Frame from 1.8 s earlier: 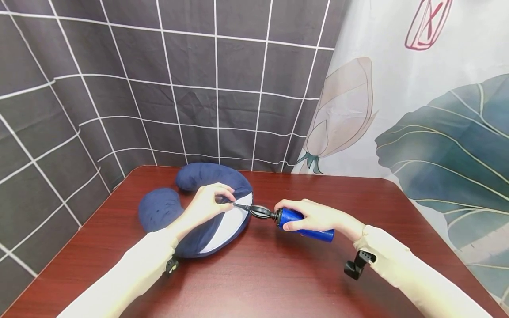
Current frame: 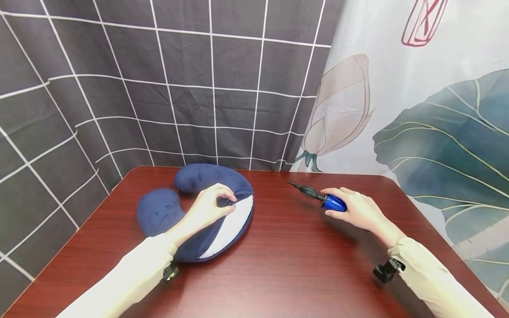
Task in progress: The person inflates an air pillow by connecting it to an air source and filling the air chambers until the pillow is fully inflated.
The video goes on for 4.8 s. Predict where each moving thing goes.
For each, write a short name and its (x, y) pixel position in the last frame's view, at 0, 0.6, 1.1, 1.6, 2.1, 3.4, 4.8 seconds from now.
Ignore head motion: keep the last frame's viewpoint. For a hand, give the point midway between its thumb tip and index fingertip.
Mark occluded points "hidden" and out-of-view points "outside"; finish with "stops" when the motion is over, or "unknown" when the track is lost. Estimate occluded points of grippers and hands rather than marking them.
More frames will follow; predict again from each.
blue hand air pump with black nozzle: (333, 203) (338, 207) (339, 209) stops
right hand: (327, 203) (335, 203) (335, 205) (331, 198) (301, 190) (246, 198) (238, 204)

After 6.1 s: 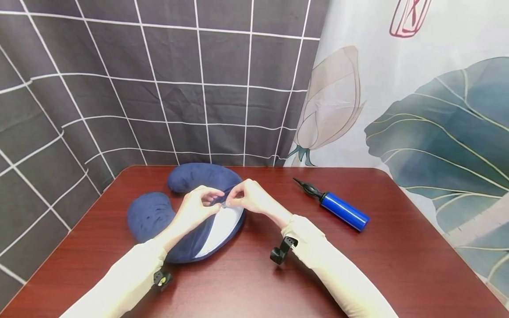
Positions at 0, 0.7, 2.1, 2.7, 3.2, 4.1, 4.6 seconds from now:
left hand: (224, 200) (222, 201) (225, 200) (225, 201) (227, 201) (230, 204) (233, 205)
right hand: (230, 204) (227, 204) (235, 198) (237, 194) (238, 194) (248, 207) (249, 212)

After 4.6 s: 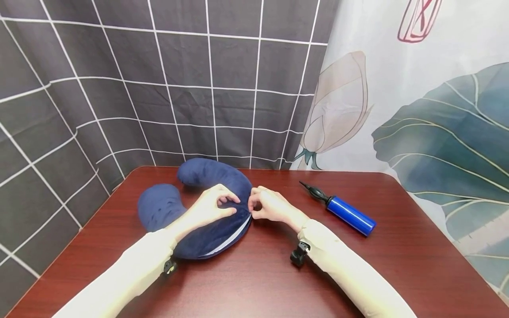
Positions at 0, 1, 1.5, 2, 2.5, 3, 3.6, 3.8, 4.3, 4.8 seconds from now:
navy blue U-shaped neck pillow: (212, 224) (212, 204) stops
left hand: (239, 207) (233, 211) (236, 224) (237, 223) (236, 223) (234, 223) (234, 223) (234, 223) (234, 223) (233, 228)
right hand: (255, 214) (252, 211) (251, 211) (260, 196) (257, 196) (260, 197) (258, 207) (257, 210) (251, 217) (252, 218)

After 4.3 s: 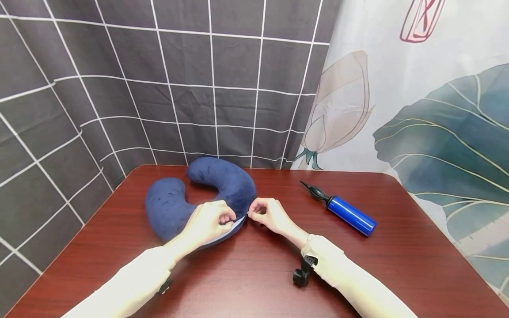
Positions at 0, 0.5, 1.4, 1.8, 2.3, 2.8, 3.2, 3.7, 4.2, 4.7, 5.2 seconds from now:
navy blue U-shaped neck pillow: (216, 199) (215, 200) (217, 200) (218, 199) (220, 198) (221, 196) (222, 197) (223, 197) (224, 195) (228, 196) (230, 195)
left hand: (235, 222) (234, 227) (233, 224) (226, 224) (224, 224) (227, 227) (228, 228) (228, 227) (232, 224) (237, 228) (236, 227)
right hand: (252, 216) (252, 217) (241, 230) (246, 221) (252, 215) (252, 216) (249, 221) (242, 229) (247, 221) (255, 219) (252, 225)

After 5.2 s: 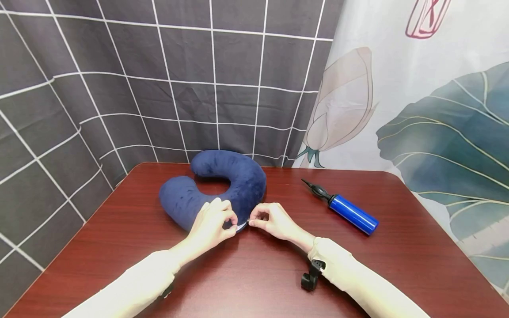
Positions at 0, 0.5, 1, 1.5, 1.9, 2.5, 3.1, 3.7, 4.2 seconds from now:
left hand: (237, 226) (237, 226) (237, 224) (232, 220) (233, 221) (233, 221) (233, 220) (208, 206) (208, 208)
right hand: (253, 223) (247, 230) (259, 219) (264, 218) (259, 225) (251, 233) (249, 234) (256, 224) (265, 222)

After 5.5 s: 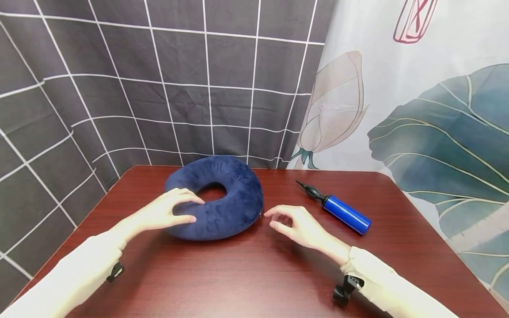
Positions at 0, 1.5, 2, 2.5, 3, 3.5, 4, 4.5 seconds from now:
navy blue U-shaped neck pillow: (231, 194) (233, 186) (235, 186) (235, 185) (234, 185) (234, 185) (231, 184) (230, 184)
left hand: (202, 214) (236, 219) (242, 219) (237, 217) (228, 208) (226, 205) (221, 202) (215, 196)
right hand: (270, 222) (279, 210) (280, 207) (273, 199) (260, 199) (261, 200) (264, 194) (264, 189)

